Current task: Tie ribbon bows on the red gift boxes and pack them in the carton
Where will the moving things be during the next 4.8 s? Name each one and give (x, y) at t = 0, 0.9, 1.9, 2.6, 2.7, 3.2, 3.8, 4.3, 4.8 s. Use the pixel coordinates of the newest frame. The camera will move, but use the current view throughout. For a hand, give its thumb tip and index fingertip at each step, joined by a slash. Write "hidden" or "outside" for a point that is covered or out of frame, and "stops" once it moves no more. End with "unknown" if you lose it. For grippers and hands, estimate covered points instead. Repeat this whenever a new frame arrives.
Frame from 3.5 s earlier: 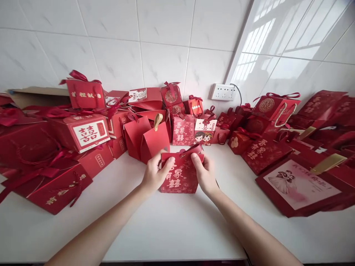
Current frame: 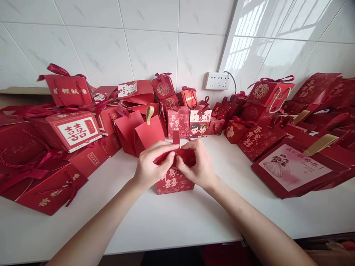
left hand: (172, 152)/(181, 148) (172, 152)/(181, 145) (173, 153)/(182, 147) (173, 154)/(181, 148) (173, 154)/(180, 148) (173, 152)/(180, 147) (173, 152)/(172, 136) (173, 152)/(172, 151) (172, 152)/(169, 155)

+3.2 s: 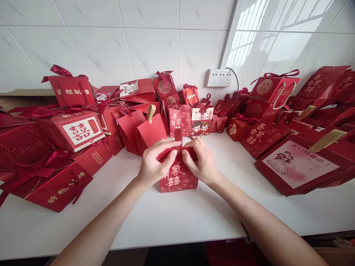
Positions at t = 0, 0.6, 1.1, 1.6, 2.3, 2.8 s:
left hand: (175, 150)/(182, 145) (175, 150)/(173, 134) (174, 149)/(174, 149) (174, 150)/(171, 153) (176, 148)/(175, 154) (176, 148)/(175, 153)

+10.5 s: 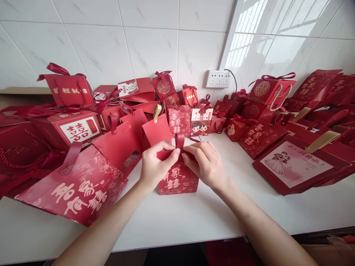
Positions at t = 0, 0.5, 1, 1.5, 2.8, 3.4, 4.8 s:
left hand: (177, 149)/(175, 153) (177, 149)/(175, 153) (177, 150)/(175, 154) (178, 150)/(175, 155) (179, 148)/(175, 150) (177, 156)/(187, 149) (178, 153)/(185, 142)

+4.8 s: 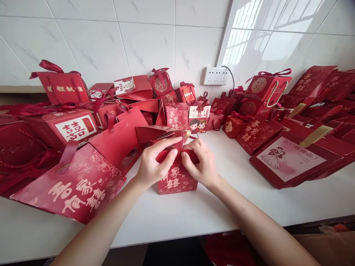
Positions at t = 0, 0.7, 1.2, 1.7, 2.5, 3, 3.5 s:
left hand: (175, 150)/(182, 138) (176, 150)/(182, 138) (176, 149)/(182, 139) (177, 149)/(182, 140) (176, 148)/(180, 147) (176, 149)/(183, 144) (173, 152)/(182, 141)

